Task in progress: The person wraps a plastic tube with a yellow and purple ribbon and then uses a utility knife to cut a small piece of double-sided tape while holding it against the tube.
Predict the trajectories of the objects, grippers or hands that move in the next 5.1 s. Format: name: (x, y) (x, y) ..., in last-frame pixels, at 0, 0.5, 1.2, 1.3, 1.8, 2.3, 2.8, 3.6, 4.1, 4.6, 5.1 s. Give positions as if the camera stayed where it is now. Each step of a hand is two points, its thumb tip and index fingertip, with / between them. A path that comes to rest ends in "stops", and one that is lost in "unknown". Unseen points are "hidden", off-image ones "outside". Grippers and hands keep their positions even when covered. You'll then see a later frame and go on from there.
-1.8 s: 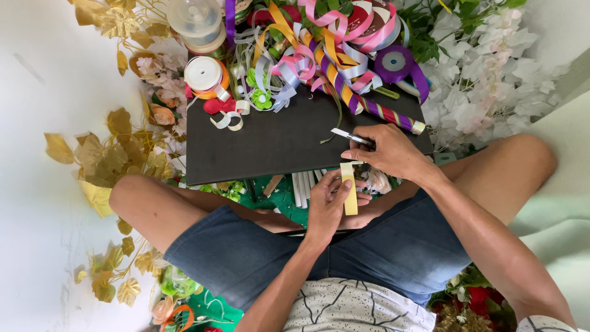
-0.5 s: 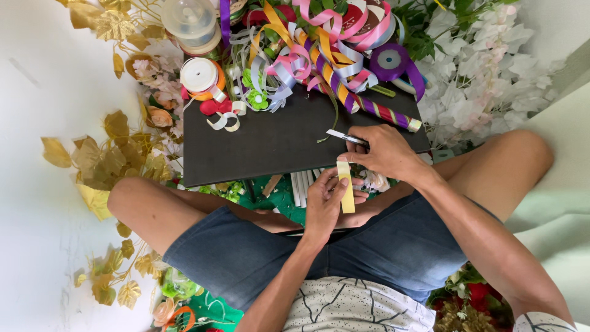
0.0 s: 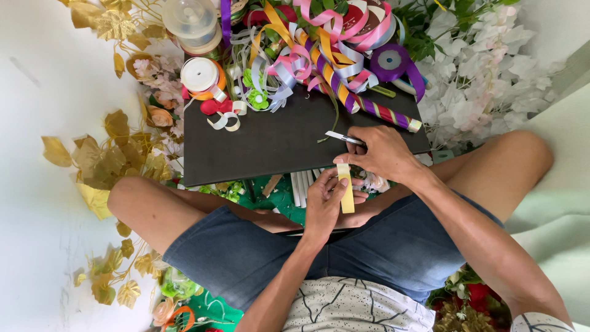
yellow roll of double-sided tape: (347, 191) (346, 190) (347, 191) (347, 191) (347, 191) (346, 192) (346, 191) (335, 192) stops
black utility knife: (348, 139) (342, 137) (349, 136) (348, 133) (353, 164) (351, 164) (348, 158) (343, 148) (336, 148) stops
left hand: (345, 181)/(348, 166) (346, 181)/(347, 168) (345, 184)/(349, 168) (345, 184)/(349, 168) (346, 185)/(348, 168) (345, 185)/(348, 169) (345, 185)/(348, 168) (332, 182)/(338, 170) stops
right hand: (337, 161)/(353, 154) (336, 160)/(352, 151) (336, 155)/(355, 146) (350, 136)/(350, 137) (371, 162)/(352, 157) (369, 162)/(350, 159) (370, 166)/(350, 157) (341, 157)/(336, 151) (339, 160)/(337, 151) (330, 163)/(338, 149) (325, 163)/(341, 148)

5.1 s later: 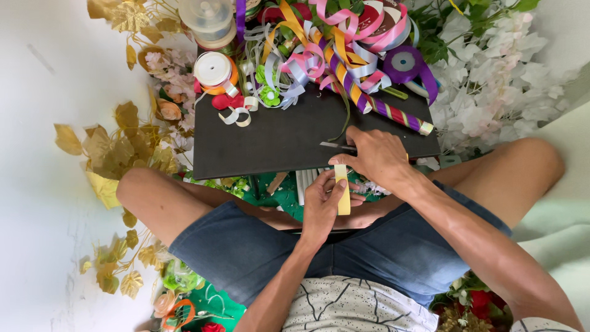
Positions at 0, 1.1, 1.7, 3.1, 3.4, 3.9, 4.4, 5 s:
yellow roll of double-sided tape: (343, 192) (343, 190) (342, 191) (344, 191) (340, 196) (330, 192) stops
black utility knife: (343, 147) (350, 136) (350, 164) hidden (358, 165) (333, 149) stops
left hand: (342, 181)/(346, 170) (343, 184)/(347, 169) (342, 184)/(346, 169) (344, 184)/(347, 169) (339, 188)/(345, 174) (328, 182)/(334, 170) stops
right hand: (335, 162)/(352, 147) (359, 141)/(359, 134) (367, 163)/(351, 161) (367, 166)/(348, 159) (378, 166)/(361, 163) (335, 157)/(334, 154) (334, 159)/(333, 153) (325, 161)/(331, 150)

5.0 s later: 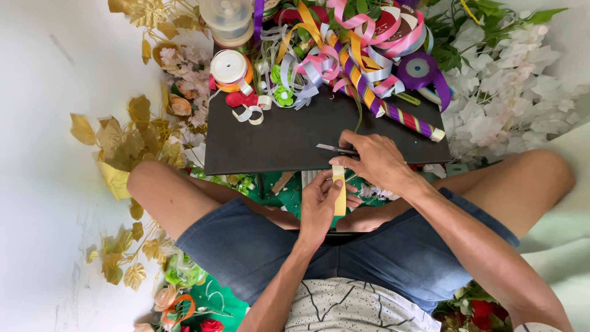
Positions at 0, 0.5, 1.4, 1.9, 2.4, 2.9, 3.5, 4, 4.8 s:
black utility knife: (340, 149) (339, 148) (346, 139) (348, 166) hidden hidden (356, 161) (336, 153) (332, 151)
left hand: (339, 181)/(344, 171) (340, 181)/(344, 171) (340, 183)/(343, 173) (339, 187)/(343, 173) (341, 186)/(343, 173) (341, 187)/(344, 173) (328, 186)/(332, 176) stops
right hand: (336, 162)/(342, 152) (333, 161)/(345, 148) (333, 163)/(362, 151) (365, 162)/(347, 159) (366, 168)/(348, 164) (368, 168)/(343, 160) (362, 163)/(349, 158) (337, 160)/(333, 156) (333, 163)/(330, 153)

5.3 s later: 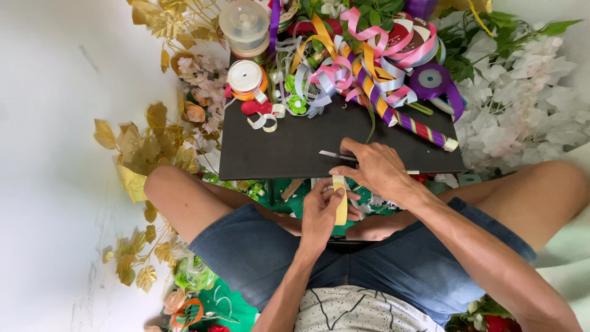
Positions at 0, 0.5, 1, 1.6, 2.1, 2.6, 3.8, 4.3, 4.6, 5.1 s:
yellow roll of double-sided tape: (340, 202) (339, 202) (338, 203) (339, 203) (338, 203) (339, 203) (336, 207) (327, 201) stops
black utility knife: (342, 157) (335, 151) (343, 148) (352, 145) hidden hidden hidden (341, 162) (329, 159) (326, 158)
left hand: (340, 190)/(343, 182) (339, 191)/(343, 182) (339, 191)/(343, 182) (336, 194)/(341, 183) (336, 195)/(341, 184) (335, 195)/(340, 183) (333, 198)/(341, 187) (324, 192)/(329, 179) stops
right hand: (335, 171)/(342, 157) (334, 173)/(344, 160) (337, 173)/(359, 155) (338, 165)/(358, 162) (366, 173)/(347, 169) (363, 176)/(347, 172) (374, 178)/(363, 175) (342, 168)/(336, 166) (331, 167)/(328, 160) (326, 171)/(326, 157)

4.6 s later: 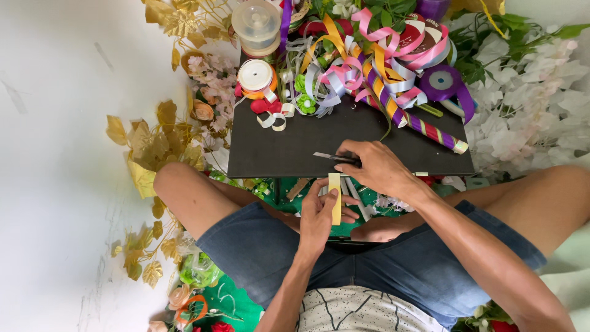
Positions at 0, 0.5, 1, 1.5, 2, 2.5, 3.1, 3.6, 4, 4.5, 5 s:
black utility knife: (339, 159) (336, 157) (332, 156) (333, 153) (343, 150) (335, 147) (346, 160) (345, 175) (345, 174) (362, 165) (334, 157)
left hand: (333, 190)/(340, 179) (333, 190)/(339, 180) (333, 189)/(340, 180) (333, 190)/(340, 180) (333, 191)/(338, 180) (335, 191)/(338, 181) (333, 194)/(339, 183) (334, 194)/(341, 183) (333, 195)/(341, 182) (321, 193)/(328, 182) (320, 190)/(327, 180)
right hand: (341, 167)/(337, 160) (336, 171)/(336, 157) (329, 171)/(340, 156) (327, 172)/(343, 154) (336, 170)/(350, 151) (324, 174)/(348, 150) (359, 161)/(348, 166) (360, 175)/(343, 172) (360, 177)/(345, 172) (367, 168)/(354, 164) (335, 162)/(329, 160)

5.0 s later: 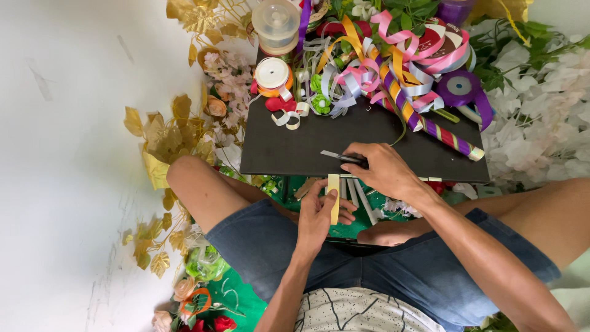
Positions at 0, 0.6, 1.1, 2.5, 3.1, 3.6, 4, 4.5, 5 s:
yellow roll of double-sided tape: (334, 200) (334, 200) (333, 201) (334, 202) (333, 201) (333, 201) (333, 202) (321, 200) (322, 199)
black utility knife: (347, 159) (338, 158) (335, 156) (340, 147) hidden hidden hidden (348, 162) (330, 160)
left hand: (332, 191)/(338, 181) (332, 190)/(339, 181) (333, 191)/(340, 182) (332, 191)/(337, 181) (331, 192)/(339, 181) (331, 192)/(340, 182) (331, 192)/(339, 182) (317, 188)/(325, 180) (320, 187)/(327, 180)
right hand: (348, 163)/(341, 161) (338, 172)/(338, 158) (328, 172)/(343, 159) (326, 173)/(352, 155) (362, 175)/(345, 173) (361, 177)/(345, 171) (361, 179)/(345, 171) (350, 168)/(341, 165) (333, 168)/(328, 163)

